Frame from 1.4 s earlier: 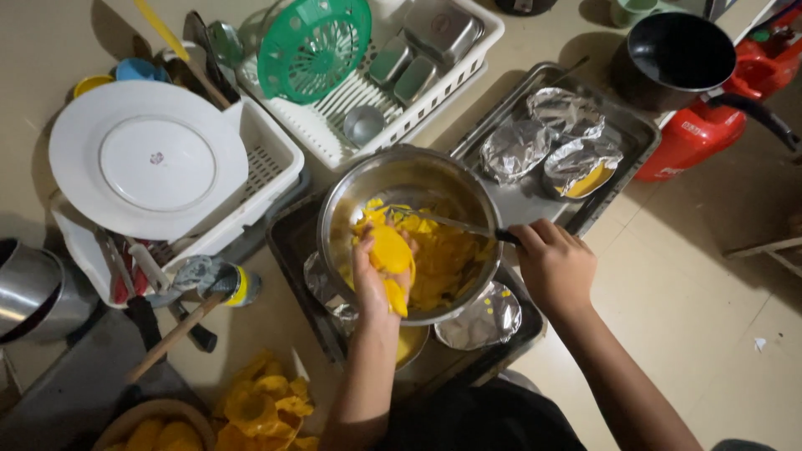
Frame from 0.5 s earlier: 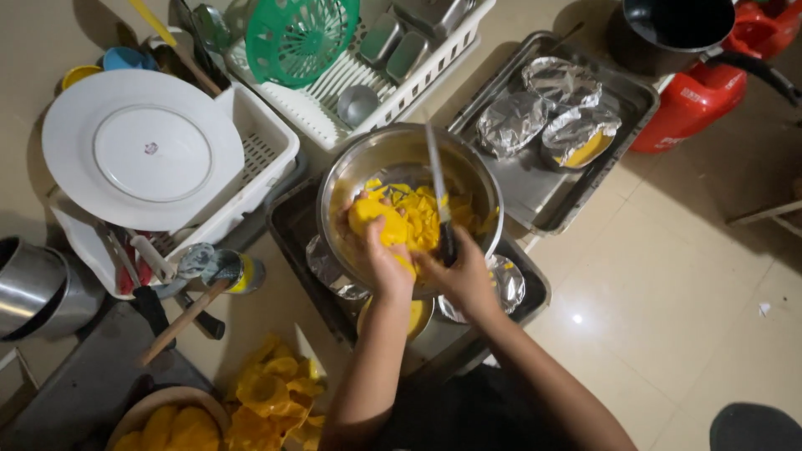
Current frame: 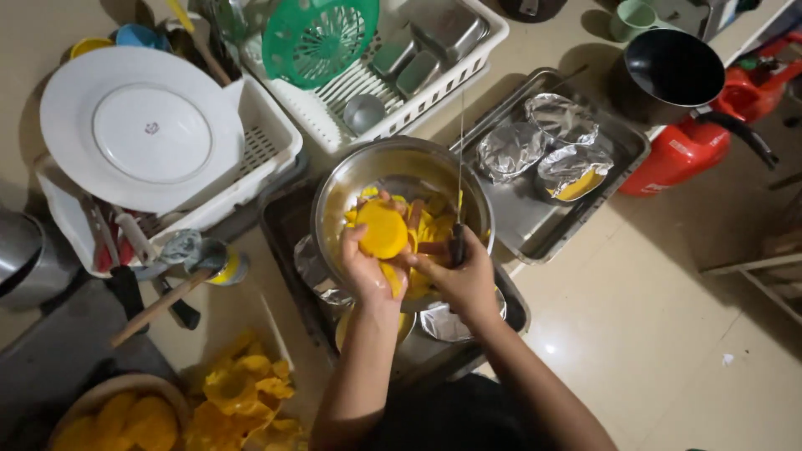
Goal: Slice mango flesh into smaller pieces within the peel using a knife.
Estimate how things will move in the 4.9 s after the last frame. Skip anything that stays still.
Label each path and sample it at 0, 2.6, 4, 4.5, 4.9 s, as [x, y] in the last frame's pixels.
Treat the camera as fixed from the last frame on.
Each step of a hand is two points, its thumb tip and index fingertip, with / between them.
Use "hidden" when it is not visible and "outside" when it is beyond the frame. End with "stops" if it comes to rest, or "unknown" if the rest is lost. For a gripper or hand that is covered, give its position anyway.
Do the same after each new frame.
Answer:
black-handled kitchen knife: [460, 188] hidden [415, 268] stops
peeled mango piece: [381, 232] [391, 228] [393, 225] stops
left hand: [361, 226]/[368, 198] [367, 217]/[381, 196] [364, 211]/[385, 192] [363, 211]/[386, 195] [368, 214]/[388, 199]

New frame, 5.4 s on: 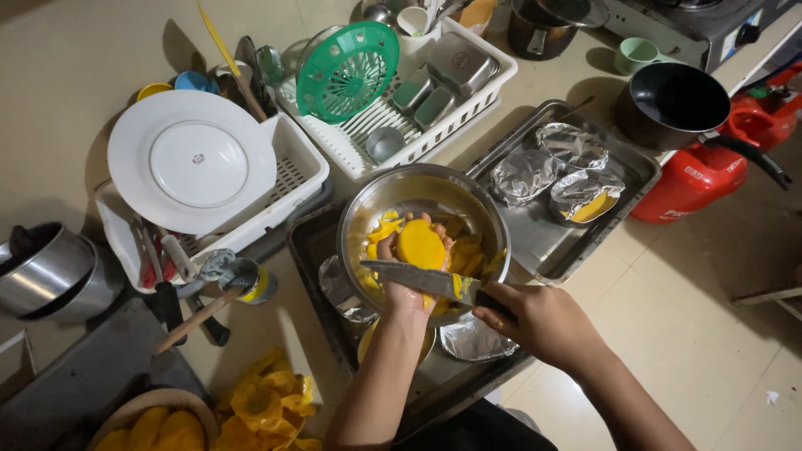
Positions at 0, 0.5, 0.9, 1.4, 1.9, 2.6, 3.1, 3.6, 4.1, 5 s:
black-handled kitchen knife: [440, 284] [441, 280] [441, 281] [433, 280] [434, 279] [439, 268] [429, 285] [433, 291] [428, 279] [423, 274]
right hand: [477, 314]/[481, 287] [479, 311]/[484, 289] [479, 312]/[485, 290] [472, 310]/[476, 286] [472, 307]/[479, 286] [473, 297]/[479, 277] [470, 315]/[475, 293] [473, 316]/[475, 290] [468, 306]/[475, 287] [459, 300]/[467, 277]

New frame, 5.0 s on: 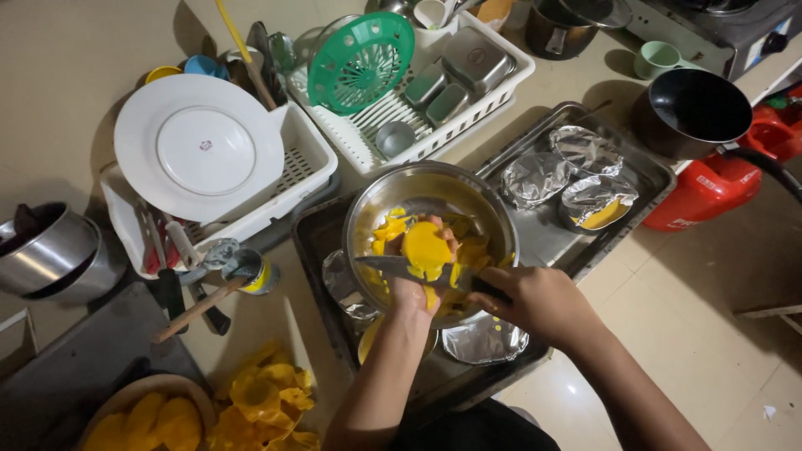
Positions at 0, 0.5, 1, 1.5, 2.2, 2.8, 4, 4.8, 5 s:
black-handled kitchen knife: [435, 272] [433, 270] [441, 269] [440, 267] [438, 261] [438, 255] [443, 244] [468, 232] [463, 235]
peeled mango piece: [426, 247] [429, 249] [429, 250] [432, 253] [431, 256] [432, 257] [431, 260] [412, 255] [417, 251]
left hand: [401, 230]/[425, 221] [405, 230]/[430, 222] [404, 231]/[433, 224] [409, 233]/[432, 224] [406, 233]/[429, 224] [400, 234]/[429, 227] [405, 239]/[434, 224] [387, 239]/[403, 225] [393, 236]/[411, 222]
right hand: [472, 300]/[480, 277] [473, 298]/[479, 275] [475, 296]/[481, 274] [476, 295]/[482, 268] [475, 288]/[482, 265] [469, 285]/[477, 260] [471, 273]/[478, 249] [501, 275]/[504, 253] [485, 280]/[496, 254]

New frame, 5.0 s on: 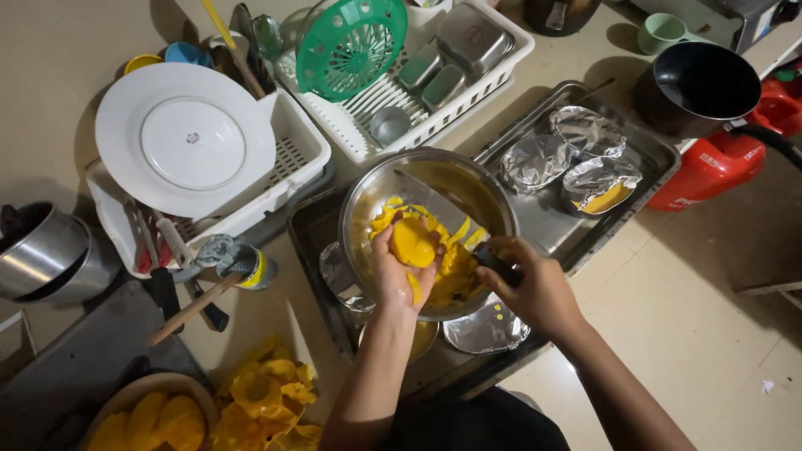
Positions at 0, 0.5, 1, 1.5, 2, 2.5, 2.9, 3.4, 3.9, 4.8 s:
black-handled kitchen knife: [459, 225] [469, 225] [500, 251] [498, 210] [503, 207] [530, 192] [477, 233] [466, 299] [468, 290] [470, 284]
peeled mango piece: [412, 243] [463, 293] [412, 263] [425, 234] [419, 233] [432, 250] [417, 245] [435, 246] [444, 245] [444, 237]
left hand: [387, 228]/[405, 213] [468, 298]/[491, 239] [430, 253]/[414, 204] [418, 223]/[408, 207] [414, 230]/[397, 200] [428, 255]/[419, 213] [389, 226]/[410, 214] [412, 223]/[432, 213] [424, 219]/[437, 212] [426, 214]/[437, 207]
right hand: [482, 271]/[493, 244] [496, 273]/[501, 252] [536, 298]/[537, 270] [463, 268]/[484, 254] [465, 253]/[483, 249] [475, 233]/[494, 230] [486, 289]/[493, 284] [514, 338]/[508, 295] [516, 321]/[512, 282] [514, 315]/[512, 278]

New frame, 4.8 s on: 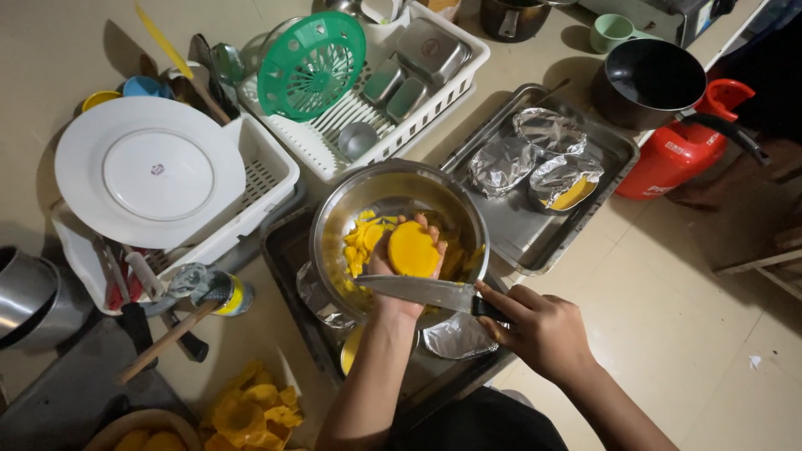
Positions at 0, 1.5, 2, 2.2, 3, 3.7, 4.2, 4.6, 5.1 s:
black-handled kitchen knife: [440, 294] [426, 291] stops
right hand: [485, 322]/[479, 285] [472, 316]/[465, 280] stops

